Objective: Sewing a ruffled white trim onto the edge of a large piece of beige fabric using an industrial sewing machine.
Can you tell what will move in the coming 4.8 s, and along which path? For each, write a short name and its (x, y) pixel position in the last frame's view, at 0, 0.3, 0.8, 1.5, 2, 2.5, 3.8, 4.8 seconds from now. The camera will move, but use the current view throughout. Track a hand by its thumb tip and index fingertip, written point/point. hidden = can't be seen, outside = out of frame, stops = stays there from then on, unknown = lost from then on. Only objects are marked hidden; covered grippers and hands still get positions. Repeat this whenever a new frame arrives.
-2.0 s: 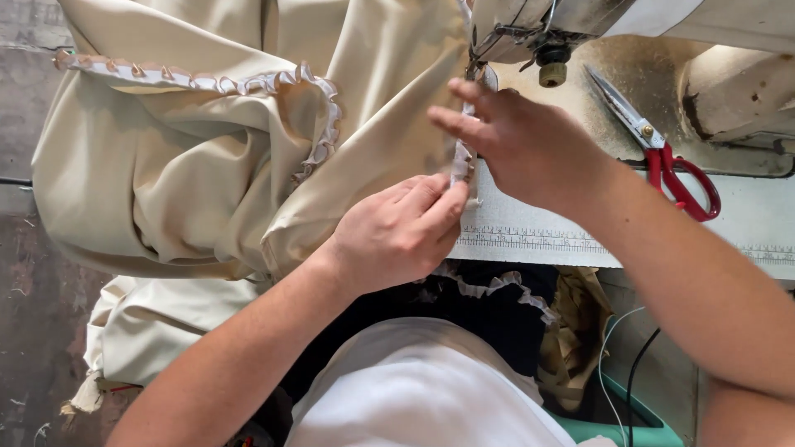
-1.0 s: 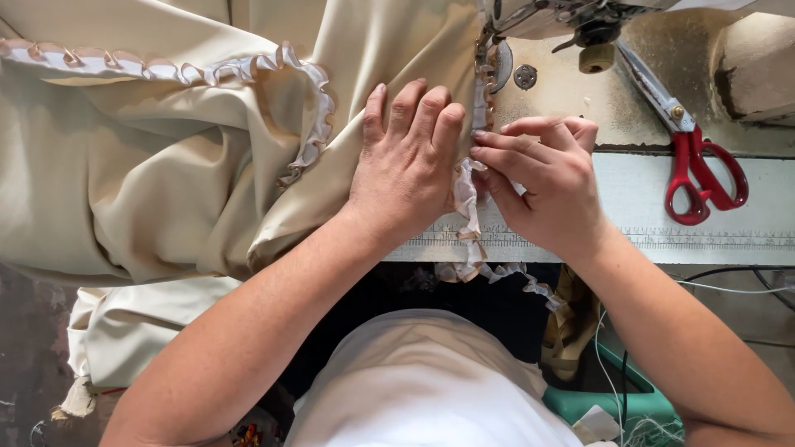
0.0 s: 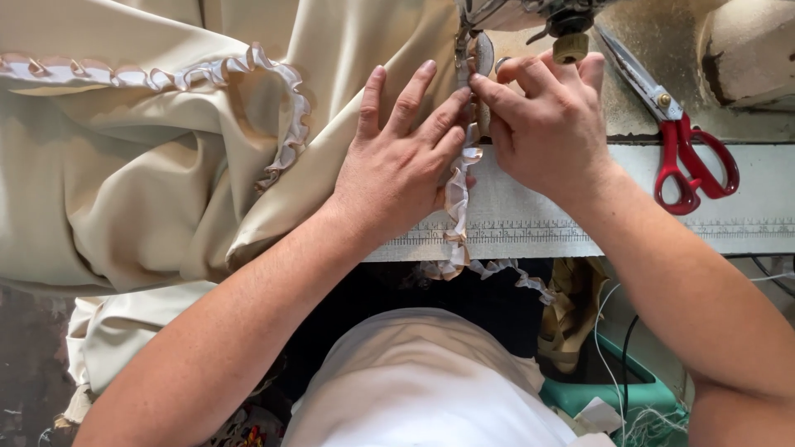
large beige fabric: (224, 147) (227, 148) (223, 146) (228, 145) (228, 130) (214, 159) (212, 148) (212, 142)
ruffled white trim: (458, 186) (456, 188) (457, 186) (457, 188) (459, 176) (449, 206) (421, 184) (498, 169)
left hand: (474, 170)/(462, 124) (477, 179)/(459, 130) (476, 180)/(463, 125) (476, 177)/(466, 120) (469, 156)/(467, 94) (423, 166)/(464, 133) (434, 144)/(433, 88) (462, 141)/(438, 81)
right hand: (496, 99)/(475, 83) (498, 95)/(479, 64) (504, 81)/(482, 73) (512, 94)/(478, 69) (532, 177)/(515, 161) (561, 317)/(545, 315) (445, 153)/(432, 120) (512, 108)/(488, 95)

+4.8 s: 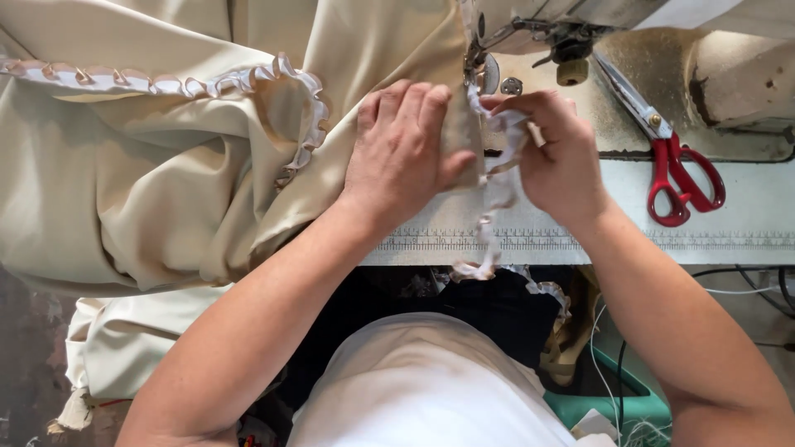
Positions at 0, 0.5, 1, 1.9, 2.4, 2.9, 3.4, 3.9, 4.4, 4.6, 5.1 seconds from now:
ruffled white trim: (502, 180) (469, 186) (476, 180) (493, 180) (460, 185) (469, 184) (454, 189) (455, 185) (496, 196) (484, 202) (493, 164)
left hand: (468, 153)/(447, 98) (466, 164)/(467, 94) (471, 168)/(468, 102) (480, 174)/(459, 98) (476, 170)/(460, 94) (471, 169)/(469, 111) (462, 174)/(468, 110) (455, 169)/(469, 105) (469, 150)/(468, 107) (496, 168)/(476, 195) (503, 178)/(471, 172)
right hand: (515, 124)/(493, 112) (484, 150)/(471, 142) (498, 115)/(497, 116) (521, 118)/(518, 116) (485, 158)/(474, 163) (508, 111)/(494, 106) (503, 103)/(477, 83) (457, 210)/(493, 185) (501, 186)/(488, 194) (485, 198)/(467, 199) (501, 133)/(488, 124)

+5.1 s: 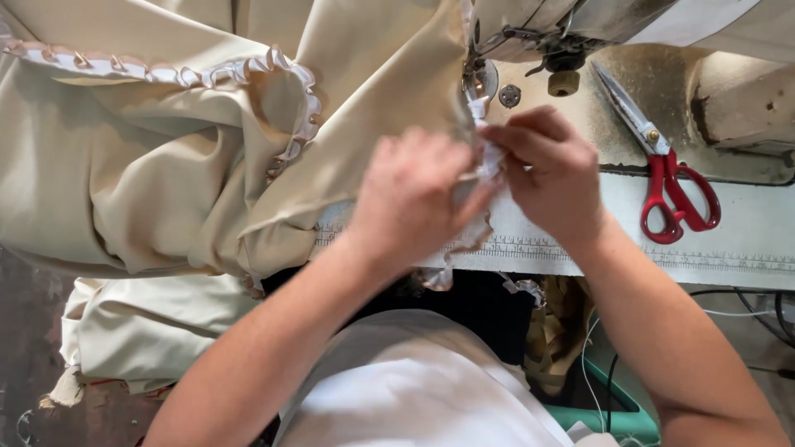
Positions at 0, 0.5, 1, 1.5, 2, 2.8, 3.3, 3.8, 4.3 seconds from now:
large beige fabric: (230, 139) (233, 135) (237, 139) (240, 136) (249, 130) (229, 131) (243, 134) (239, 133) (242, 124)
ruffled white trim: (488, 168) (461, 190) (469, 193) (468, 189) (455, 188) (467, 171) (495, 167) (481, 182) (476, 178)
left hand: (495, 183)/(463, 175) (457, 166)/(436, 96) (463, 165)/(464, 114) (467, 163)/(468, 128) (463, 153)/(470, 114) (490, 173)/(461, 210) (469, 135)/(450, 86) (465, 150)/(470, 115) (444, 143)/(470, 122)
right hand: (498, 137)/(485, 128) (468, 166)/(455, 151) (471, 167)/(463, 154) (511, 134)/(478, 114) (504, 125)/(481, 103) (481, 214)/(479, 213) (499, 142)/(483, 129) (485, 161)/(470, 150) (480, 162)/(466, 153)

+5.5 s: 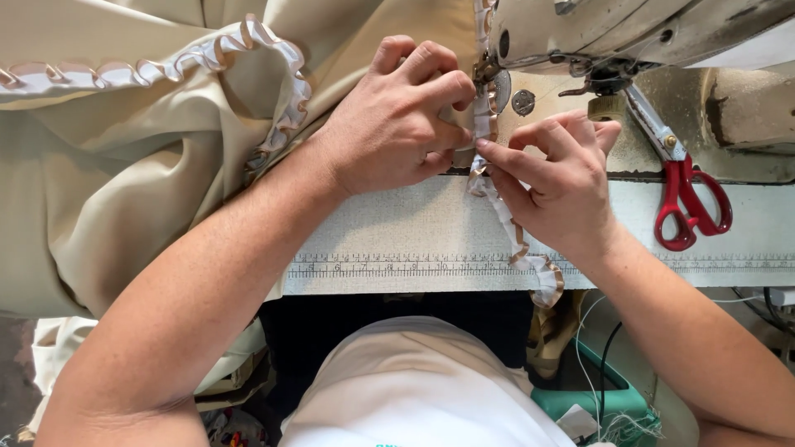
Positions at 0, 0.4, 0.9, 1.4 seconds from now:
large beige fabric: (217, 143) (220, 138) (215, 126) (199, 135)
ruffled white trim: (481, 184) (480, 183) (487, 168) (494, 178)
left hand: (455, 144)/(457, 149) (459, 143)/(463, 138) (462, 115)/(465, 109) (470, 105)/(480, 40)
right hand: (489, 155)/(479, 150) (486, 165)/(476, 152) (490, 146)/(478, 119) (492, 148)/(479, 124)

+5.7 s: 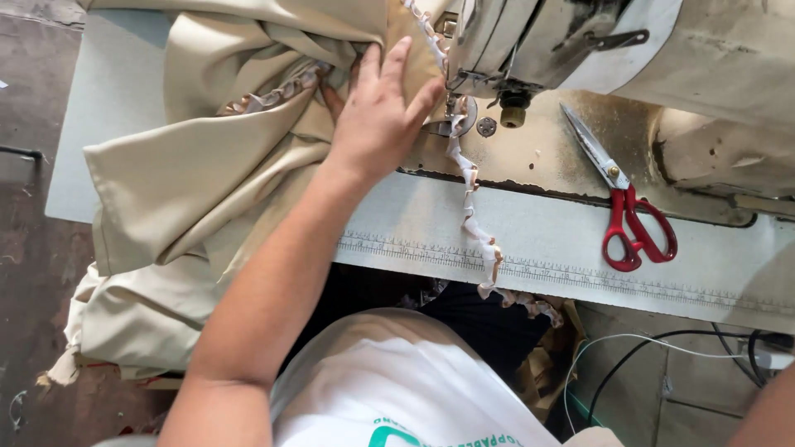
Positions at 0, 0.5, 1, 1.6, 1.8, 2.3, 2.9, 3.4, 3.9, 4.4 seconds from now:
large beige fabric: (261, 137) (253, 127) (161, 117) (205, 160) (190, 148) (199, 122) (289, 141) (278, 137) (275, 146) (257, 138)
ruffled white trim: (470, 192) (470, 192) (424, 187) (402, 234) (386, 218) (383, 204) (451, 202) (427, 209) (434, 209) (411, 205)
red-handled scissors: (620, 187) (620, 187) (620, 187) (611, 195) (574, 267) (497, 267) (558, 303) (512, 253) (507, 244) (518, 262)
left hand: (431, 85)/(403, 46) (436, 121)/(434, 72) (364, 63)/(311, 30) (377, 185)/(330, 122) (372, 188)/(327, 126) (353, 176)/(307, 124) outside outside (284, 5)/outside outside

